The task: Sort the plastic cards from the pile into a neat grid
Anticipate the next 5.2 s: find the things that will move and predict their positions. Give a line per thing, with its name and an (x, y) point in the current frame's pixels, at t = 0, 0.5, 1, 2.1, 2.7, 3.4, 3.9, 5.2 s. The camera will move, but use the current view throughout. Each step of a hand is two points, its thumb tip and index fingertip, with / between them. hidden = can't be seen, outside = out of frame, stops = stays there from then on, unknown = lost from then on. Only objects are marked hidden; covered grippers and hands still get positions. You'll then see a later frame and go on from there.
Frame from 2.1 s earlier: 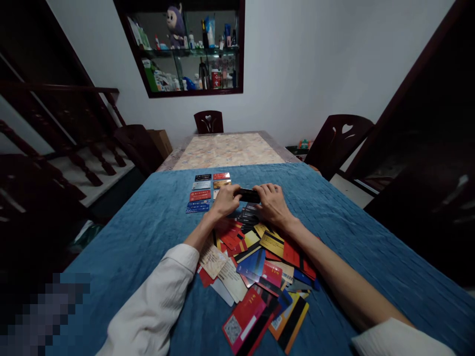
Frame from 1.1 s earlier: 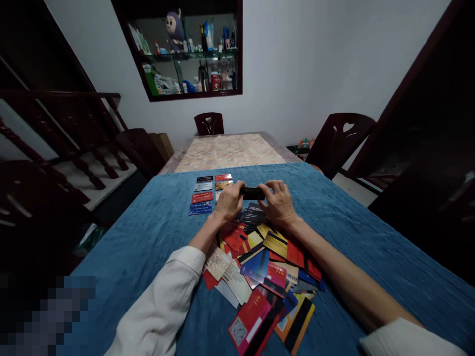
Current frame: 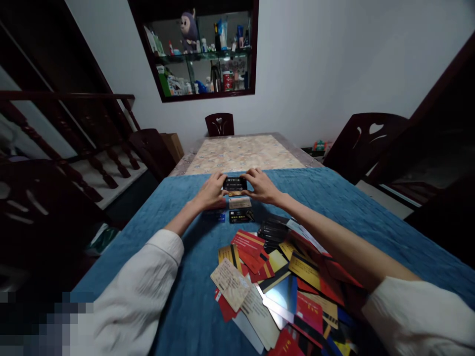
black plastic card: (235, 184) (219, 181) (216, 181) (217, 183) stops
red plastic card: (249, 243) (249, 243) (249, 243) (249, 243) (249, 243) (249, 243) (251, 239) (253, 232)
left hand: (226, 192)/(230, 181) (211, 188)/(215, 181) (208, 187)/(213, 183) (208, 184)/(211, 180) (221, 195)/(224, 191) (243, 235)/(246, 235) (245, 247)/(247, 246) (237, 233)/(250, 231)
right hand: (242, 191)/(239, 178) (229, 186)/(223, 179) (225, 185)/(221, 181) (229, 184)/(224, 182) (242, 198)/(236, 196) (246, 261)/(248, 242) (258, 250)/(257, 243) (270, 235)/(263, 234)

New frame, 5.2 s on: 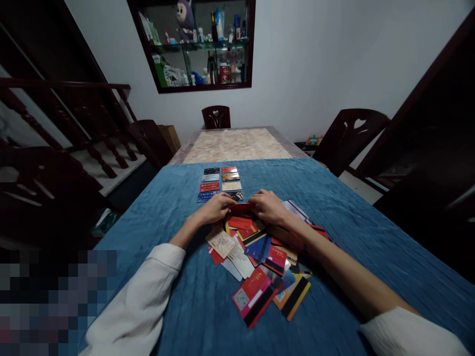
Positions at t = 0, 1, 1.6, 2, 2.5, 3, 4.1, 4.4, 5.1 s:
red plastic card: (240, 208) (243, 202) (246, 195) (244, 200) (242, 198) (243, 196) (244, 196) (245, 196) (235, 176)
left hand: (228, 208)/(238, 207) (231, 208)/(241, 207) (235, 202)/(241, 202) (241, 205)/(246, 203) (232, 198)/(236, 198) (231, 197)/(234, 196) (231, 202)/(238, 188) (232, 203)/(239, 187) (224, 185)/(232, 172)
right hand: (254, 209)/(249, 209) (253, 200)/(250, 199) (252, 193)/(246, 190) (246, 200)/(246, 199) (250, 204)/(245, 192) (252, 202)/(249, 188) (254, 200)/(249, 192) (253, 201)/(250, 192) (245, 184)/(239, 172)

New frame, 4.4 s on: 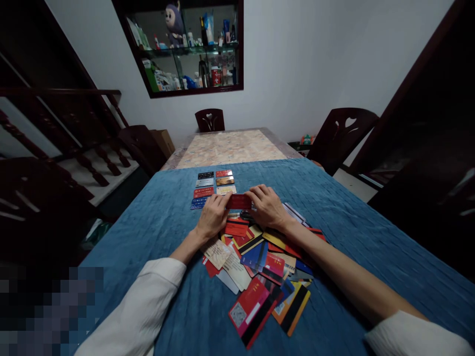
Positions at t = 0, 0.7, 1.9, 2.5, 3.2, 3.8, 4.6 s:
red plastic card: (239, 202) (228, 181) (225, 172) stops
left hand: (227, 209)/(233, 192) (218, 191)/(226, 177) (216, 177)/(219, 177) (216, 179)/(219, 178) (224, 181)/(230, 177) (249, 206)/(259, 201) (297, 249)/(298, 237)
right hand: (248, 206)/(245, 196) (239, 188)/(233, 176) (232, 175)/(229, 174) (232, 174)/(229, 174) (244, 177)/(239, 175) (264, 190)/(261, 192) (305, 237)/(300, 228)

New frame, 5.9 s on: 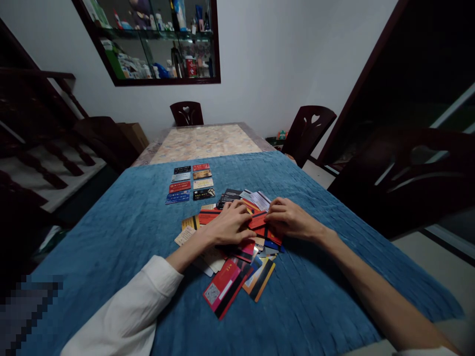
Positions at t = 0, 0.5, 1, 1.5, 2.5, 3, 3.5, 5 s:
red plastic card: (258, 221) (255, 213) (253, 211) (252, 204) (243, 203) (242, 206) (243, 203) (244, 201)
left hand: (256, 236)/(251, 228) (242, 212)/(245, 216) (239, 210)/(246, 213) (236, 210)/(245, 210) (236, 207)/(243, 206) (231, 208)/(236, 207) (229, 205)/(235, 202) (232, 208)/(238, 192)
right hand: (268, 220)/(263, 224) (267, 213)/(258, 210) (264, 214)/(259, 212) (263, 202)/(258, 201) (243, 203)/(240, 202) (254, 206)/(247, 201) (251, 208)/(248, 196) (250, 206)/(247, 193)

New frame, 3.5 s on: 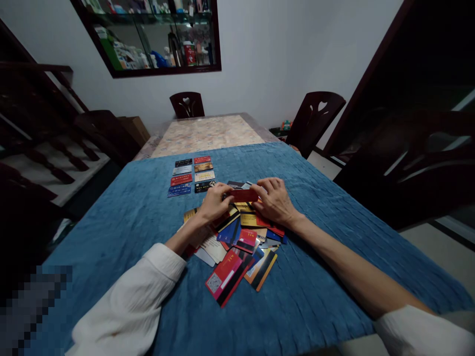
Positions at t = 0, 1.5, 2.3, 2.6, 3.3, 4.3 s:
red plastic card: (245, 195) (244, 192) (235, 191) (224, 182) (200, 157) (202, 158)
left hand: (230, 197)/(236, 194) (233, 200)/(239, 184) (226, 201)/(233, 186) (216, 193)/(222, 177) (196, 167)/(198, 162) (197, 166)/(198, 164)
right hand: (253, 200)/(249, 187) (251, 198)/(249, 185) (250, 197)/(242, 185) (239, 189)/(232, 177) (213, 164)/(209, 160) (212, 162)/(210, 162)

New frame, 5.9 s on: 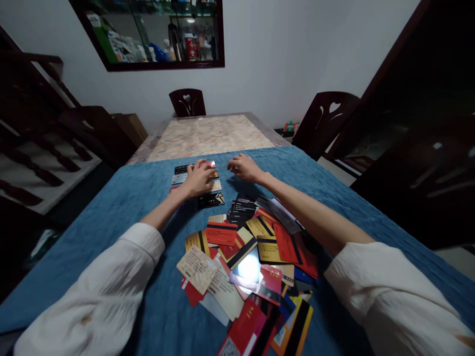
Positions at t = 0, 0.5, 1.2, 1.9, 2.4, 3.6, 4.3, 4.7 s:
gold card with black stripe: (270, 250) (270, 250) (270, 250) (258, 248) (250, 243) (258, 224) (263, 217) (255, 219)
left hand: (211, 181)/(216, 176) (233, 207)/(240, 200) (269, 267)/(271, 248) (242, 254)/(250, 240) (244, 250)/(241, 240) (237, 231)/(247, 230) (241, 230)/(249, 231) (244, 231)/(251, 224)
right hand: (232, 170)/(228, 171) (248, 186)/(245, 189) (268, 227)/(264, 229) (265, 247)/(260, 242) (264, 252)/(254, 239) (273, 226)/(266, 227) (272, 214)/(267, 213) (258, 216)/(254, 215)

